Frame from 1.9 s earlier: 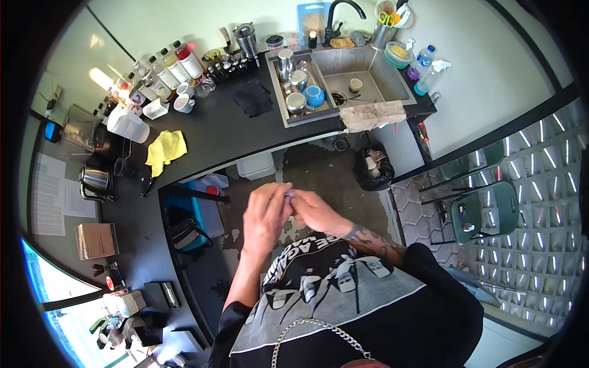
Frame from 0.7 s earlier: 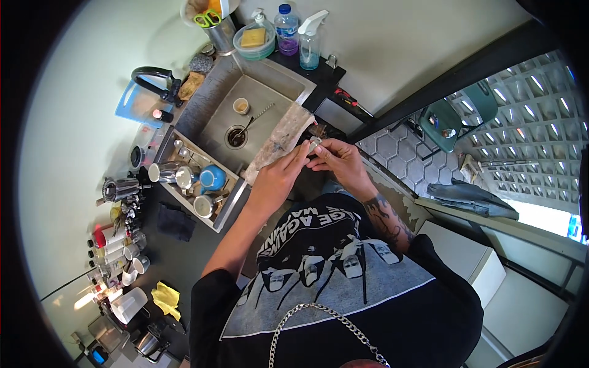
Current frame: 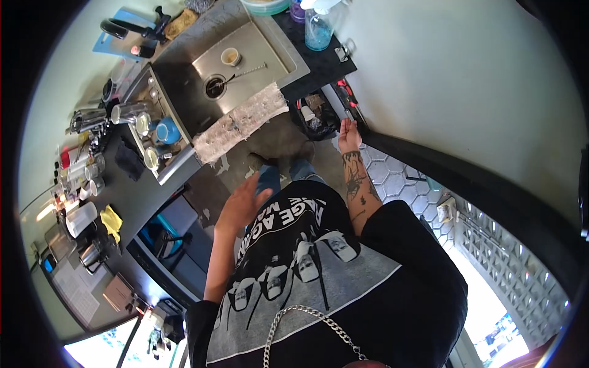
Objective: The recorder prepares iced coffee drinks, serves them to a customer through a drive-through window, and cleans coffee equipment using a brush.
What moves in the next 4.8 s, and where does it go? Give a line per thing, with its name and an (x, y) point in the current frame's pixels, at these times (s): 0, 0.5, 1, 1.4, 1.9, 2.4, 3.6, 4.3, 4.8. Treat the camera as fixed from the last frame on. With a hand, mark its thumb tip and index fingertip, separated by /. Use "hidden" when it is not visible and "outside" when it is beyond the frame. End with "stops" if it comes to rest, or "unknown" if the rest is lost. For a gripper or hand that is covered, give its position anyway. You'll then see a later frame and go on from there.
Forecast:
round black and silver coffee distributor: hidden hidden hidden (226, 344) (226, 344) (226, 344) (217, 348) (220, 344) (251, 323)
left hand: (272, 196)/(259, 173) (249, 213)/(237, 204) (240, 258)/(231, 250) (225, 304)/(204, 298) (228, 339)/(219, 328) (245, 365)/(239, 356) (218, 345)/(216, 342) (225, 348)/(223, 342) (252, 328)/(252, 322)
right hand: (356, 120)/(350, 119) (358, 116)/(354, 113) (342, 114)/(341, 108) (215, 233)/(218, 243) (229, 333)/(223, 332) (224, 333)/(220, 336) (215, 350)/(220, 343) (184, 324)/(188, 321) (231, 320)/(231, 314)

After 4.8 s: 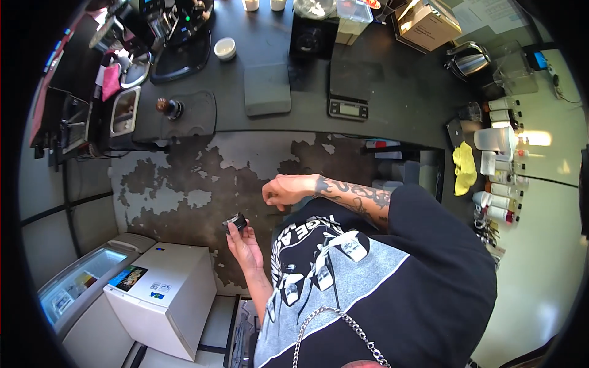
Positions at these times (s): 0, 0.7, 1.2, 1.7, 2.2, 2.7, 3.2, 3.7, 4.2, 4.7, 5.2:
round black and silver coffee distributor: (237, 224) (280, 215) (286, 200) (294, 197) (292, 206) (217, 258) (137, 184) (114, 125) (120, 112) (113, 121) (113, 113)
yellow-handled brush: hidden hidden (249, 74) (262, 55) (288, 131) (169, 181) (147, 123) (111, 91) (124, 96) (112, 94) (126, 83)
left hand: (228, 225)/(232, 220) (272, 218)/(275, 215) (278, 199)/(282, 197) (287, 195)/(291, 195) (291, 204)/(293, 204) (216, 256)/(215, 253) (132, 188)/(136, 181) (117, 127)/(117, 119) (114, 111)/(126, 109) (105, 115)/(123, 113) (108, 112)/(120, 106)
right hand: (266, 204)/(269, 201) (237, 109)/(232, 98) (255, 85)/(258, 73) (266, 57)/(271, 50) (305, 140)/(303, 142) (197, 173)/(194, 166) (147, 113)/(148, 117) (106, 96)/(110, 95) (123, 97)/(125, 101) (110, 94)/(112, 100) (122, 85)/(125, 92)

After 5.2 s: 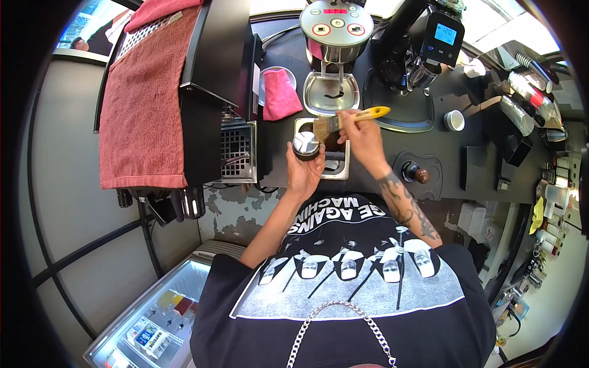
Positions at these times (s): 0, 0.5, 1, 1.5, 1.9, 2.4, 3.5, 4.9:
round black and silver coffee distributor: (306, 145) (306, 145) (294, 156) (290, 164) (287, 175) (293, 180) (293, 176) (298, 178)
yellow-handled brush: (350, 119) (344, 129) (340, 142) (326, 148) (354, 101) (342, 127) (335, 107) (333, 119)
left hand: (291, 140)/(319, 139) (288, 141)/(315, 140) (277, 152)/(305, 153) (272, 161)/(299, 161) (269, 173)/(296, 173) (275, 178)/(301, 180) (273, 176)/(302, 177) (279, 175)/(306, 176)
right hand: (340, 118)/(335, 125) (333, 127)/(332, 131) (331, 144)/(331, 142) (322, 152)/(322, 150) (349, 104)/(347, 89) (338, 130)/(329, 117) (335, 116)/(333, 112) (330, 126)/(331, 120)

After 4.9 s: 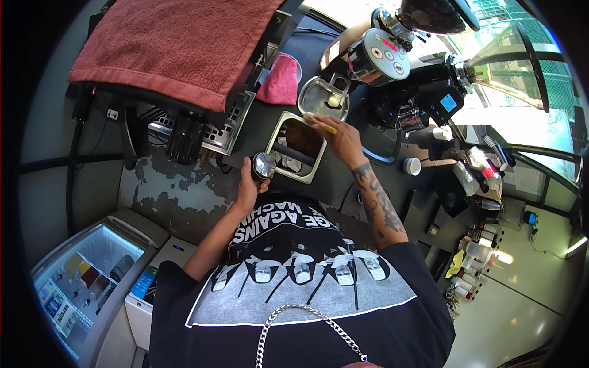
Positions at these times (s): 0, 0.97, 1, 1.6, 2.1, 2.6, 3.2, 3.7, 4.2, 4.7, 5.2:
round black and silver coffee distributor: (262, 167) (260, 167) (261, 165) (270, 166) (269, 165) (259, 165) (261, 168) (272, 162) (280, 156) (281, 167) (274, 153)
yellow-handled brush: (321, 124) (351, 147) (346, 149) (351, 149) (327, 133) (366, 105) (384, 141) (355, 142) (327, 145) (328, 146) (322, 157)
left hand: (246, 157)/(270, 167) (242, 157)/(268, 169) (243, 156)/(268, 169) (253, 155)/(275, 169) (252, 155)/(275, 169) (243, 155)/(266, 168) (246, 154)/(270, 168) (258, 153)/(275, 168) (272, 156)/(271, 148) (272, 155)/(284, 156) (267, 146)/(290, 153)
right hand: (315, 129)/(316, 125) (348, 140)/(348, 140) (346, 142)/(344, 142) (333, 147)/(330, 148) (325, 133)/(323, 130) (360, 103)/(363, 107) (376, 137)/(378, 134) (344, 140)/(345, 140) (317, 145)/(315, 145) (321, 142)/(315, 148) (312, 153)/(306, 154)

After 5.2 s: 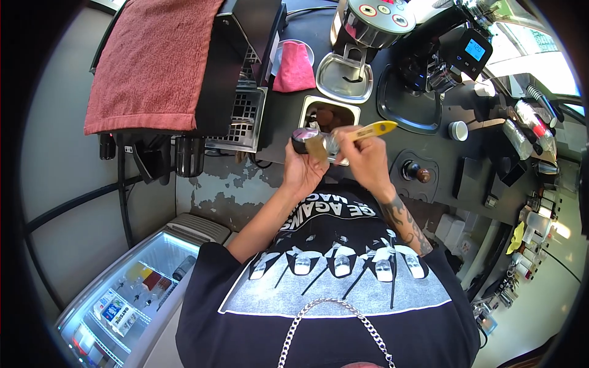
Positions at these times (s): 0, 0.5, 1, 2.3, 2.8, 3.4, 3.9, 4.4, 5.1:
round black and silver coffee distributor: (304, 141) (314, 147) (313, 142) (302, 144) (312, 149) (433, 189) (447, 106) (427, 104) (431, 109)
yellow-handled brush: (351, 137) (352, 131) (354, 116) (345, 130) (355, 117) (420, 268) (437, 261) (457, 238) (460, 175)
wooden-handled coffee tamper: (416, 172) (416, 172) (416, 172) (416, 172) (416, 172) (416, 172) (416, 172) (416, 172) (399, 173)
left hand: (296, 135)/(320, 137) (297, 127)/(323, 142) (298, 129)/(322, 149) (285, 134)/(312, 145) (298, 140)/(321, 153) (436, 185)/(426, 170) (443, 114)/(443, 92) (425, 117)/(418, 94) (384, 175)/(376, 155)
right hand: (338, 135)/(335, 136) (343, 125)/(338, 127) (341, 118)/(341, 120) (339, 130)/(333, 134) (342, 126)/(345, 128) (414, 268)/(409, 267) (437, 259)/(431, 258) (456, 234)/(449, 232) (468, 166)/(448, 165)

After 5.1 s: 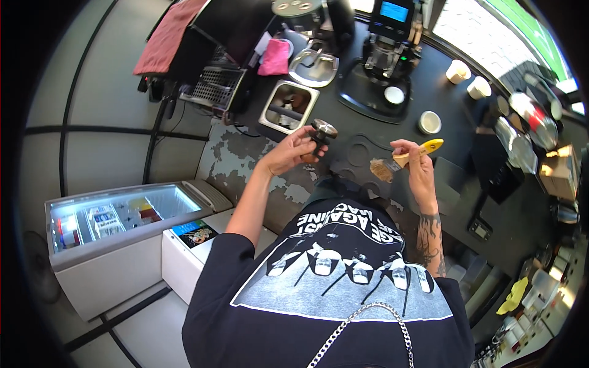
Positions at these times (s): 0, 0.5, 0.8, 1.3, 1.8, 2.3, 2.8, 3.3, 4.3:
yellow-handled brush: (407, 157) (341, 107) (302, 86) (307, 94) (301, 95) (299, 112) (304, 108) (310, 110) (411, 183)
wooden-handled coffee tamper: (319, 136) (267, 118) (268, 114) (264, 116) (269, 119) (269, 121) (264, 109) (263, 114) (358, 85)
left hand: (315, 142)/(321, 129) (283, 136)/(288, 117) (286, 130)/(283, 108) (278, 130)/(279, 115) (282, 138)/(283, 115) (283, 137)/(277, 119) (270, 112)/(281, 122) (269, 118)/(281, 127) (353, 101)/(355, 73)
right hand: (415, 144)/(394, 145) (347, 91)/(333, 95) (301, 80)/(298, 84) (293, 98)/(296, 96) (290, 98)/(291, 98) (283, 119)/(285, 111) (290, 108)/(291, 106) (296, 109)/(298, 108) (408, 174)/(405, 170)

